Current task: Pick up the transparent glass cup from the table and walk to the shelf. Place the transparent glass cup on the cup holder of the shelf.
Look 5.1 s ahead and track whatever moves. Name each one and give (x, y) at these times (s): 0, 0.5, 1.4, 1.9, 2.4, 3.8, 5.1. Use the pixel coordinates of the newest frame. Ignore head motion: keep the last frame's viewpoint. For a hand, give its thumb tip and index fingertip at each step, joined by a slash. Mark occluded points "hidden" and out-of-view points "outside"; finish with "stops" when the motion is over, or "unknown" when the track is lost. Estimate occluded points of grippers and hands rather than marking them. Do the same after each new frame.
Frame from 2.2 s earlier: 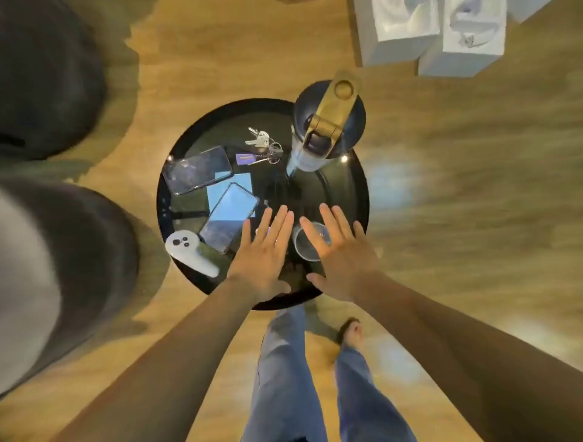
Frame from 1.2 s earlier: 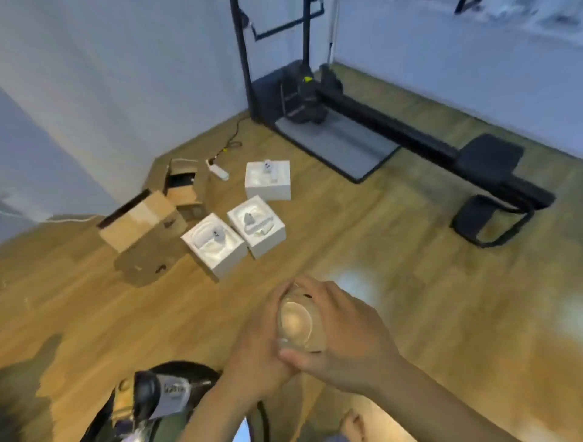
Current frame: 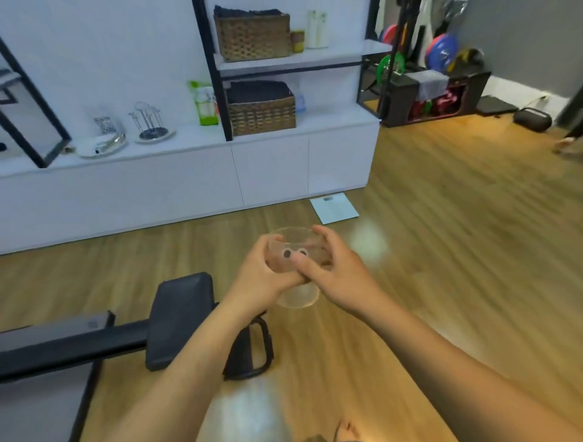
clear glass cup with cartoon eyes: (296, 266) (302, 120) (205, 73) (154, 85) (128, 89) (130, 111) hidden
left hand: (316, 269)/(292, 237) (303, 114)/(311, 122) (211, 72)/(197, 76) (162, 87)/(145, 84) (127, 97)/(120, 89) (122, 110)/(121, 109) (224, 67)/(229, 57)
right hand: (289, 253)/(309, 220) (301, 129)/(314, 109) (198, 66)/(194, 64) (153, 89)/(146, 79) (130, 98)/(124, 86) (129, 116)/(133, 108) (230, 65)/(232, 54)

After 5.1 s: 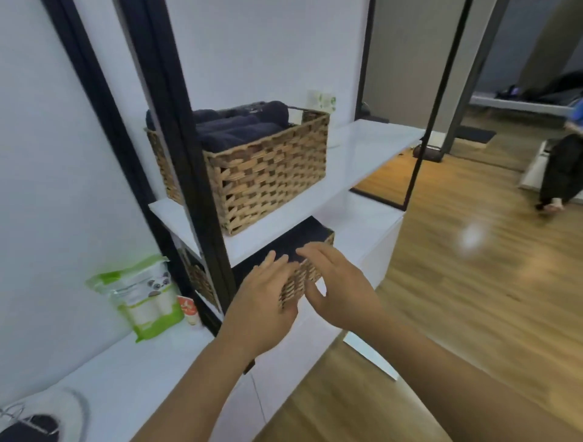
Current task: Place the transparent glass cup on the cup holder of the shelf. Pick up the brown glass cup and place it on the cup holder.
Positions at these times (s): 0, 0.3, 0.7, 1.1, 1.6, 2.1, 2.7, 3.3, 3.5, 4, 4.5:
brown glass cup: hidden hidden (318, 142) (318, 142) (318, 142) (315, 139) (358, 119) (429, 220) (417, 310) outside outside
left hand: (301, 290)/(301, 254) (387, 258)/(379, 224) (394, 175)/(385, 154) (360, 156)/(351, 137) (345, 144)/(332, 139) (328, 140)/(302, 144) (375, 120)/(346, 120) (437, 195)/(409, 222) (427, 278)/(394, 327) outside outside
right hand: (312, 276)/(305, 244) (381, 248)/(380, 214) (436, 192)/(436, 166) (392, 164)/(388, 143) (350, 151)/(345, 132) (319, 155)/(317, 146) (353, 139)/(348, 123) (440, 256)/(407, 209) (442, 337)/(375, 292) outside outside

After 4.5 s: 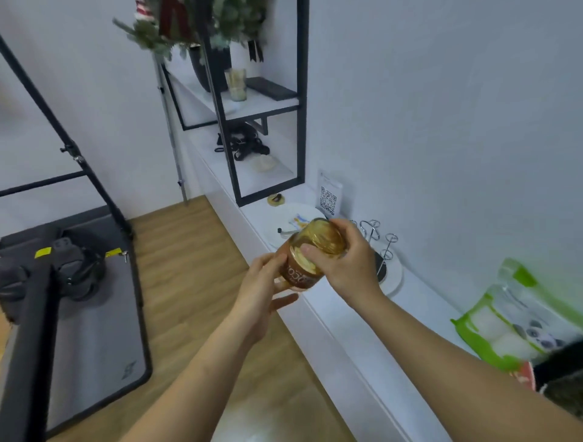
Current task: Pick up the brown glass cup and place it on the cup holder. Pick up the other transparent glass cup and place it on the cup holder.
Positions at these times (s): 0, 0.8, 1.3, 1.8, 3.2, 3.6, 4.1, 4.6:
brown glass cup: (312, 253) (379, 191) (375, 219) (372, 221) hidden hidden hidden (373, 228)
smoky transparent glass cup: (236, 84) hidden hidden hidden (234, 67) (235, 79) (244, 70) (313, 72)
left hand: (285, 254)/(286, 254) (366, 182)/(372, 182) (368, 203)/(369, 215) (364, 188)/(367, 197) (234, 64)/(225, 68) (245, 77)/(230, 75) (255, 72)/(237, 70) (303, 67)/(314, 79)
right hand: (302, 248)/(325, 222) (366, 191)/(387, 182) (363, 227)/(379, 219) (361, 218)/(385, 207) (248, 84)/(259, 70) (241, 91)/(247, 81) (251, 78)/(251, 75) (309, 75)/(328, 60)

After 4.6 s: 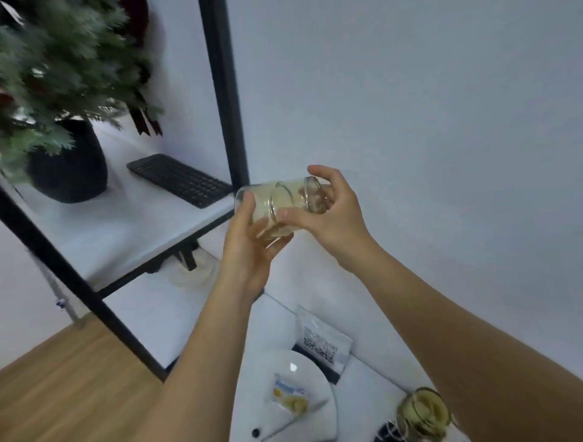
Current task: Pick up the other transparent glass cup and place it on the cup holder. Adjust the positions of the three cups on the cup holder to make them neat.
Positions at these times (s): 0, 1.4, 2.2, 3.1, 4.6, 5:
smoky transparent glass cup: (281, 206) outside outside outside outside outside
left hand: (252, 192)/(273, 199) outside/(425, 432) outside (490, 286)/(497, 378) outside outside
right hand: (276, 215)/(303, 171) outside outside outside outside outside

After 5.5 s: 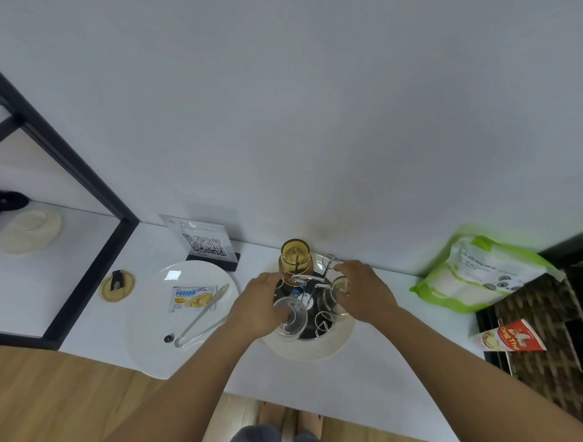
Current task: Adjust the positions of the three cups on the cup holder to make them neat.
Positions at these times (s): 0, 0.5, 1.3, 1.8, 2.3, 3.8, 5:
clear glass cup with cartoon eyes: (291, 315) (294, 320) (323, 322) (323, 323) (320, 324) (332, 317) (333, 312)
brown glass cup: (295, 260) (288, 263) (277, 285) (274, 280) (280, 282) (277, 298) (276, 298)
smoky transparent glass cup: (339, 293) (332, 282) (321, 265) (321, 263) (321, 263) (321, 263) (308, 258)
left hand: (291, 305)/(284, 272) (274, 282)/(266, 261) (278, 294)/(269, 267) (292, 311)/(293, 292) (282, 298)/(278, 269) (284, 317)/(272, 279) (278, 315)/(269, 283)
right hand: (337, 287)/(333, 266) (319, 283)/(303, 280) (339, 282)/(338, 260) (322, 342)/(331, 306) (319, 344)/(322, 303) (327, 333)/(344, 293) (314, 273)/(325, 247)

